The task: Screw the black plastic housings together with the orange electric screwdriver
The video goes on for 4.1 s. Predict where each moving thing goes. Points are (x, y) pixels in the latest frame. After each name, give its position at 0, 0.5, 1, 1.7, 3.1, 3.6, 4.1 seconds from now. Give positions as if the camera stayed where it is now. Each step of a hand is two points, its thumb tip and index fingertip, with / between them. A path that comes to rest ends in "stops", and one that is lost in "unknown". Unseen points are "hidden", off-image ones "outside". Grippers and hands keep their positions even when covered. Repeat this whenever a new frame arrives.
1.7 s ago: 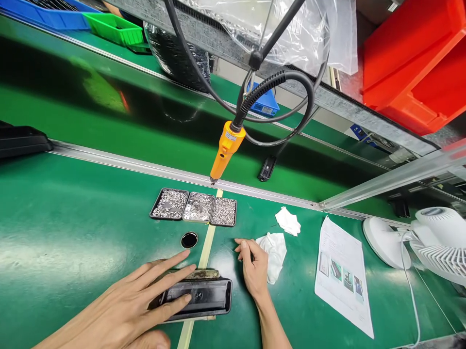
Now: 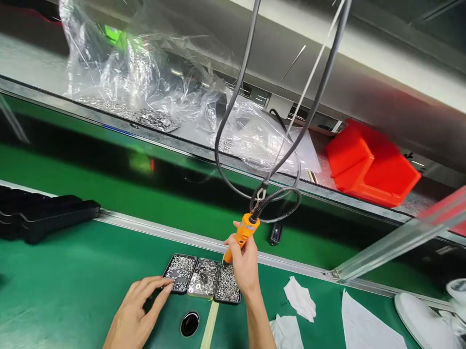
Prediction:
orange electric screwdriver: (242, 236) (244, 248) (265, 273) (255, 285) (236, 300) (243, 296) (251, 292)
small silver screw: hidden hidden (188, 315) (188, 325) hidden hidden hidden
left hand: (168, 288)/(170, 283) (181, 270)/(182, 275) (187, 311)/(182, 323) (187, 321)/(187, 322) unknown
right hand: (233, 236)/(233, 230) (232, 242)/(234, 235) (249, 253)/(240, 259) (228, 268)/(218, 282) (199, 290)/(198, 301) unknown

